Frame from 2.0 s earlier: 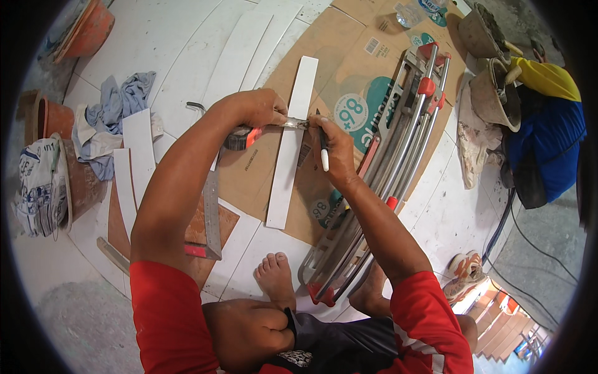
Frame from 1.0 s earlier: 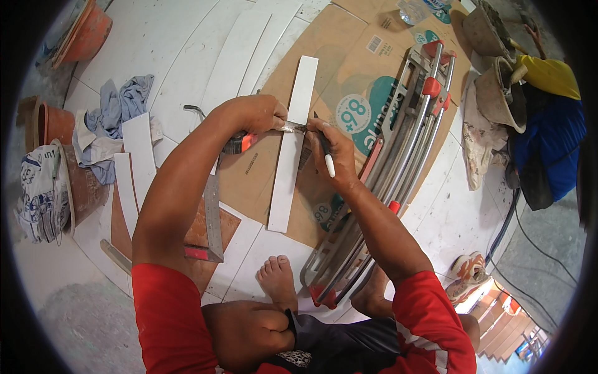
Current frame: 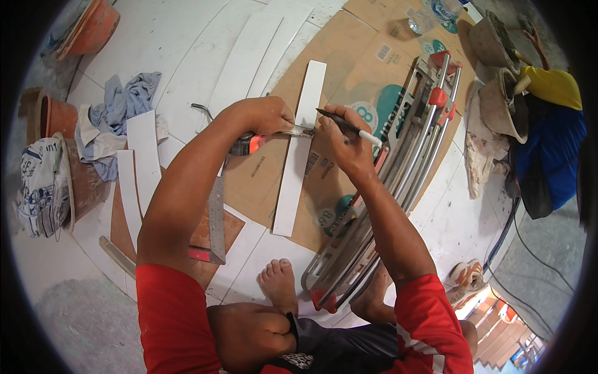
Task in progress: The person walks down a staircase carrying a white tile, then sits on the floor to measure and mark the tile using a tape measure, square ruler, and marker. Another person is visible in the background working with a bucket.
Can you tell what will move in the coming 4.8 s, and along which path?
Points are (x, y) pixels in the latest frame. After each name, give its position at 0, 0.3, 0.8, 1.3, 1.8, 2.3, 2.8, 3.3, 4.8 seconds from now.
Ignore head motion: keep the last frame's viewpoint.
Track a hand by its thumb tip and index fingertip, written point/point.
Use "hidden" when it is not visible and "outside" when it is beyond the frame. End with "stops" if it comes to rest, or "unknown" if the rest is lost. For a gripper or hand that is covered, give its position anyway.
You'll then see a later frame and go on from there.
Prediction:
black marker with white cap: (349, 126) (341, 114) (337, 122) (335, 120) (335, 120) (334, 120) (336, 120) stops
right hand: (325, 120)/(324, 112) (316, 119)/(316, 115) (313, 125)/(312, 122) (312, 124)/(312, 121) unknown

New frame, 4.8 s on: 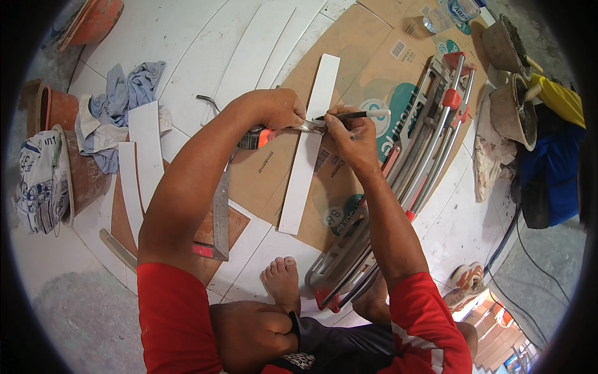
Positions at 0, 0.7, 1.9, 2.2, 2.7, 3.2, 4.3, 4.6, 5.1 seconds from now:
narrow white tile strip: (309, 143) (309, 143) (309, 143) (309, 143) (309, 143) (309, 143) (317, 152) (325, 182) (326, 185)
orange and black tape measure: (254, 138) (252, 157) (170, 206) stops
black marker with white cap: (352, 115) (381, 111) (376, 185) (377, 197) (338, 231) (351, 178) (350, 171) (347, 194) (344, 199)
steel square ruler with red handle: (221, 218) (221, 218) (219, 235) (223, 232) (215, 236) (284, 136) (302, 135) (299, 163) (299, 172)
stack of long white tiles: (265, 54) (265, 54) (265, 54) (265, 54) (265, 54) (265, 54) (265, 54) (265, 54) (241, 68)
left hand: (298, 124)/(292, 128) (309, 139)/(292, 141) (237, 191)/(219, 159) (232, 196)/(213, 162) (221, 219)/(213, 196) (253, 120)/(253, 126) (311, 196)/(316, 161) (316, 222)/(323, 192) (250, 118)/(244, 89)
right hand: (328, 118)/(329, 114) (357, 107)/(357, 104) (359, 168)/(357, 156) (362, 181)/(358, 170) (320, 218)/(312, 206) (338, 166)/(348, 155) (341, 173)/(363, 146) (340, 193)/(358, 168) (341, 201)/(356, 170)

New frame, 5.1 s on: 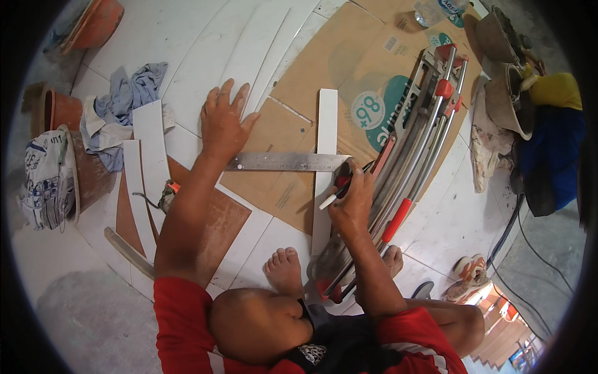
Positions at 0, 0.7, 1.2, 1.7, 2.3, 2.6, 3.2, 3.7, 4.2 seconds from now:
narrow white tile strip: (325, 176) (325, 176) (325, 176) (302, 171) stops
black marker with white cap: (344, 188) (343, 187) (328, 182) (322, 185) (328, 183) (328, 187) (350, 187) (343, 151) (327, 150)
steel square ruler with red handle: (299, 163) (302, 164) (290, 162) (285, 168) (287, 168) (285, 171) stops
stack of long white tiles: (241, 65) (221, 63) stops
left hand: (251, 113)/(245, 85) (302, 175)/(310, 151) (288, 170)/(295, 150) (281, 176)/(286, 155) (287, 179)/(285, 157) stops
right hand: (341, 190)/(354, 160) (338, 195)/(351, 162) (322, 193)/(335, 157) (321, 194)/(328, 160) (329, 189)/(330, 159) (326, 189)/(329, 162) (336, 170)/(348, 152) (321, 152)/(320, 151) (305, 154)/(304, 155)

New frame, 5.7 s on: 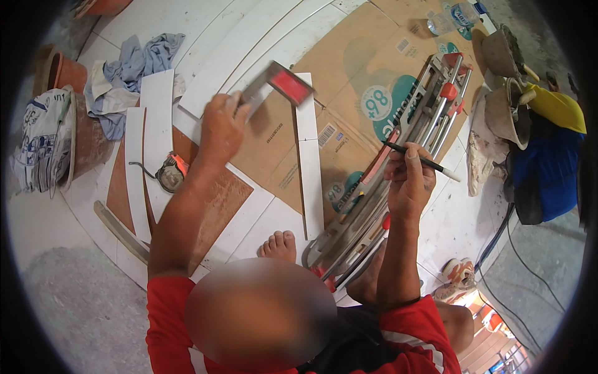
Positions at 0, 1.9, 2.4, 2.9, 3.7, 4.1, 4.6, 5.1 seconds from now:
narrow white tile strip: (309, 153) (309, 153) (309, 153) (323, 149) (308, 125) stops
black marker with white cap: (422, 161) (374, 168) (393, 184) (451, 191) (422, 168) (376, 150) (353, 162) (350, 161)
steel square ruler with red handle: (254, 92) (311, 110) (327, 106) (423, 104) (349, 119) (309, 152) (302, 142) (298, 144)
left hand: (246, 107)/(239, 96) (300, 176)/(283, 132) (304, 180)/(289, 154) (328, 168)/(314, 124) (316, 177)/(331, 158) (304, 164)/(310, 140) (295, 154)/(298, 132) (237, 165)/(214, 136)
right hand: (413, 149)/(406, 143) (353, 149)/(357, 134) (374, 151)/(376, 144) (441, 167)/(449, 157) (403, 152)/(406, 143) (354, 144)/(354, 138) (338, 162)/(354, 141) (341, 160)/(353, 137)

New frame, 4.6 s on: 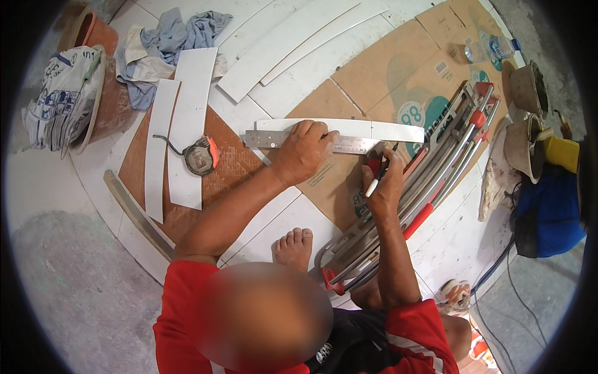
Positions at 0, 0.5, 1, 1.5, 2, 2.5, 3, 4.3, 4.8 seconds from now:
black marker with white cap: (381, 171) (379, 170) (387, 162) stops
left hand: (329, 154)/(336, 134) (268, 156)/(251, 123) (273, 153)/(259, 122) (288, 164)/(292, 148) (288, 165)/(290, 146) stops
right hand: (367, 169)/(386, 152) (371, 167)/(387, 148) (379, 162)/(393, 143) (378, 160)/(393, 140) stops

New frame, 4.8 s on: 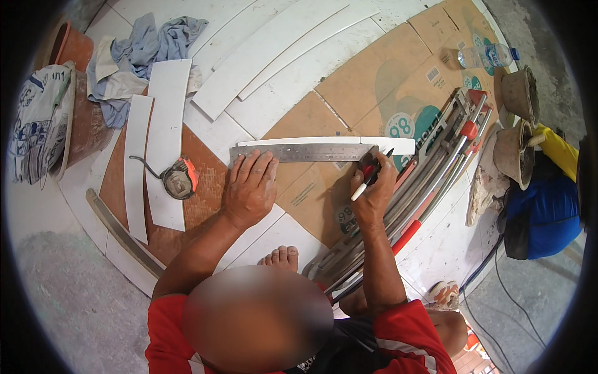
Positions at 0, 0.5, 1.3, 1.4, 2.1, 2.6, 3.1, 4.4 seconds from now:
black marker with white cap: (372, 175) (333, 147) (270, 139) (271, 139) (394, 183) (382, 178) (300, 152) (342, 158)
steel square ruler with red handle: (320, 152) (304, 152) (321, 152) (323, 151) (318, 152) (321, 151) (330, 151) (314, 151)
right hand: (362, 174)/(378, 154) (315, 137)/(310, 133) (253, 141)/(255, 140) (253, 142)/(255, 138) (382, 177)/(394, 168) (367, 175)/(381, 163) (289, 154)/(289, 146) (331, 159)/(331, 149)

